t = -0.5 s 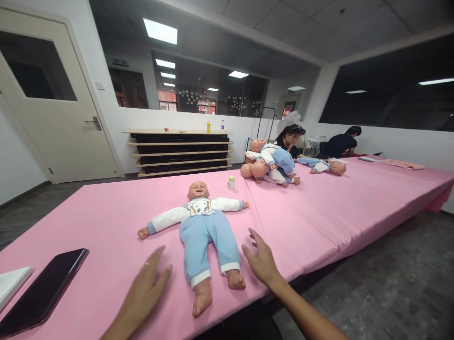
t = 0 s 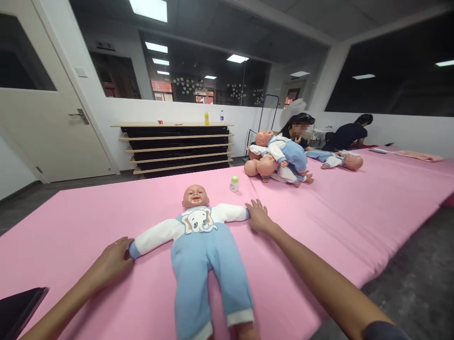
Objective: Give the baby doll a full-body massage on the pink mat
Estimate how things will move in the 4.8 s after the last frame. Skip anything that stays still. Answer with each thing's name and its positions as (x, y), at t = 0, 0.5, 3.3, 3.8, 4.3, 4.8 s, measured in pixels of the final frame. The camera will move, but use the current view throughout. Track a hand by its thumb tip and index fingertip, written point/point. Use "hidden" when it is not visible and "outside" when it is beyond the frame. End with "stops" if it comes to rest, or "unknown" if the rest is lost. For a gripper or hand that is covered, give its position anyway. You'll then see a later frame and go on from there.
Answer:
left hand: (132, 255)/(136, 246) (135, 232)/(135, 232) (204, 201)/(201, 200) (136, 233)/(132, 240) (208, 205)/(206, 203) (135, 234)/(128, 241)
right hand: (255, 222)/(246, 205) (247, 206)/(244, 202) (187, 227)/(182, 228) (252, 202)/(255, 213) unknown

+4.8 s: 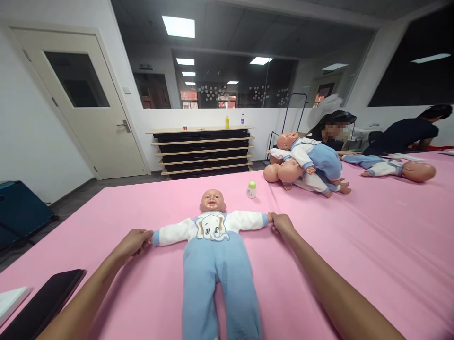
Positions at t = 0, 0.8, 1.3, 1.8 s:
left hand: (154, 232)/(148, 238) (201, 206)/(198, 210) unknown
right hand: (271, 211)/(273, 223) (212, 226)/(211, 223) (266, 209)/(264, 212) (238, 214)/(246, 199)

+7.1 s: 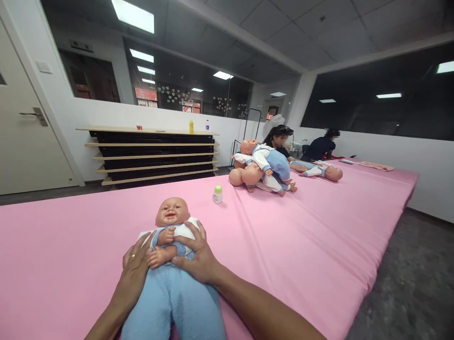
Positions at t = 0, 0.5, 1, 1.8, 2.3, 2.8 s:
left hand: (148, 250)/(154, 233) (112, 253)/(110, 252) unknown

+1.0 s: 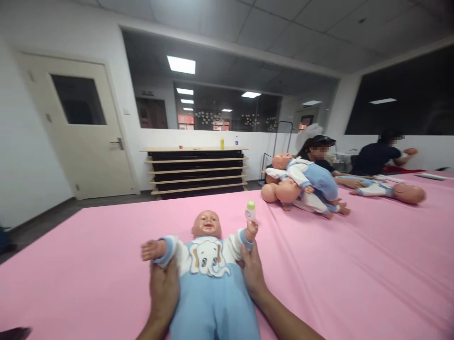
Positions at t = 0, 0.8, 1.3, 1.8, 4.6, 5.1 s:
right hand: (241, 245)/(245, 228) (248, 245)/(249, 237) (214, 276)/(212, 253) (256, 241)/(255, 231) unknown

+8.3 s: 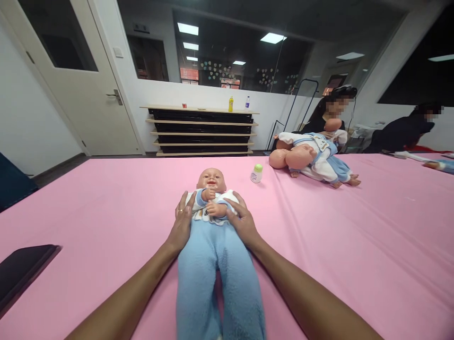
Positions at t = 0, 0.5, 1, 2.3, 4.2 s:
right hand: (227, 211)/(224, 200) (260, 200)/(264, 191) (231, 211)/(235, 192) (236, 207)/(234, 193) (262, 200)/(266, 192)

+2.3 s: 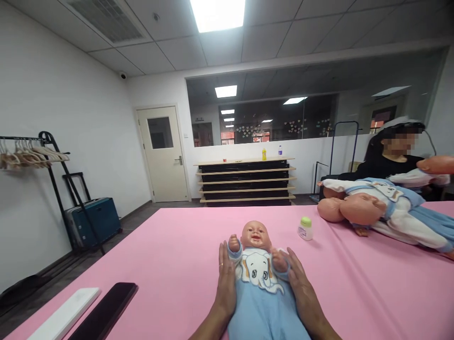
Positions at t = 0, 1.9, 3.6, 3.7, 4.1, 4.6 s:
right hand: (288, 270)/(283, 252) (320, 266)/(325, 255) (318, 268)/(312, 253) unknown

